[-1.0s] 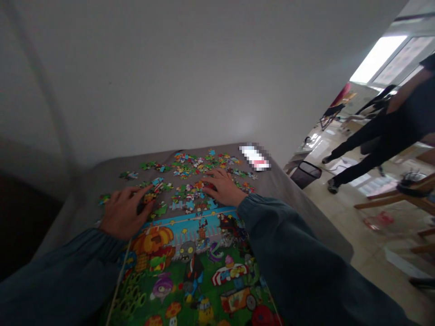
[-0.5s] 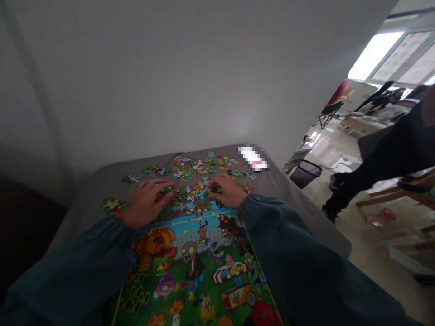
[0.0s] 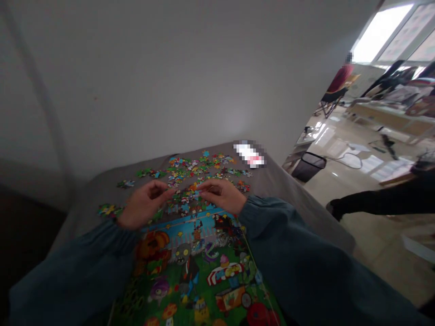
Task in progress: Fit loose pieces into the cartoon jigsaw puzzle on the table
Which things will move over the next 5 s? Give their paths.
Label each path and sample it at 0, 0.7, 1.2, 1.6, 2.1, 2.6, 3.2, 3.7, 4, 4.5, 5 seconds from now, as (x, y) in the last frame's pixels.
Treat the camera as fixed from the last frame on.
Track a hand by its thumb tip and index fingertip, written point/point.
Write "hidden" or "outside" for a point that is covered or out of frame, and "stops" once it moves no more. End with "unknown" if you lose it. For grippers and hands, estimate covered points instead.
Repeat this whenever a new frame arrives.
colorful jigsaw piece: (171, 189) (175, 222) (174, 222) (173, 227) (174, 236) (170, 235) (174, 231) (173, 233) (172, 230) (160, 222) (159, 220)
colorful jigsaw piece: (197, 190) (183, 219) (181, 222) (177, 230) (179, 234) (179, 234) (183, 231) (184, 233) (184, 230) (169, 219) (168, 217)
left hand: (179, 190)/(171, 194) (184, 227)/(183, 231) (179, 226)/(182, 230) (177, 228)/(178, 235) (179, 236)/(180, 237) (177, 235)/(177, 237) (176, 232)/(180, 232) (179, 234)/(182, 235) (177, 231)/(179, 232) (171, 222)/(170, 225) (170, 222)/(166, 224)
right hand: (197, 197)/(195, 193) (183, 226)/(181, 220) (181, 231)/(181, 224) (180, 233)/(176, 232) (182, 236)/(174, 234) (181, 239)/(171, 238) (182, 237)/(173, 233) (185, 236)/(176, 234) (184, 235)/(175, 230) (228, 181)/(224, 176) (221, 180)/(218, 172)

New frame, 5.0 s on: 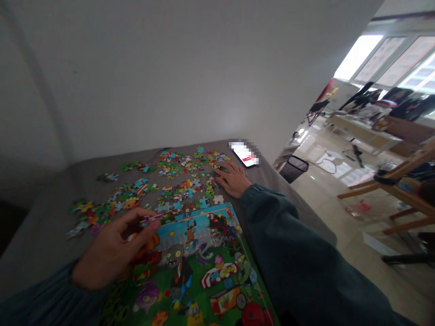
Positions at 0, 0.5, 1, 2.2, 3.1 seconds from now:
colorful jigsaw piece: (149, 219) (115, 201) (120, 203) (136, 214) hidden
colorful jigsaw piece: (159, 216) (126, 198) (132, 203) (145, 216) hidden
left hand: (162, 221)/(156, 223) (130, 203)/(122, 207) (133, 206)/(131, 206) (148, 218)/(145, 219) unknown
right hand: (215, 179)/(213, 170) (208, 187)/(205, 178) (206, 194)/(203, 188) (204, 191)/(202, 181) (199, 200)/(193, 189)

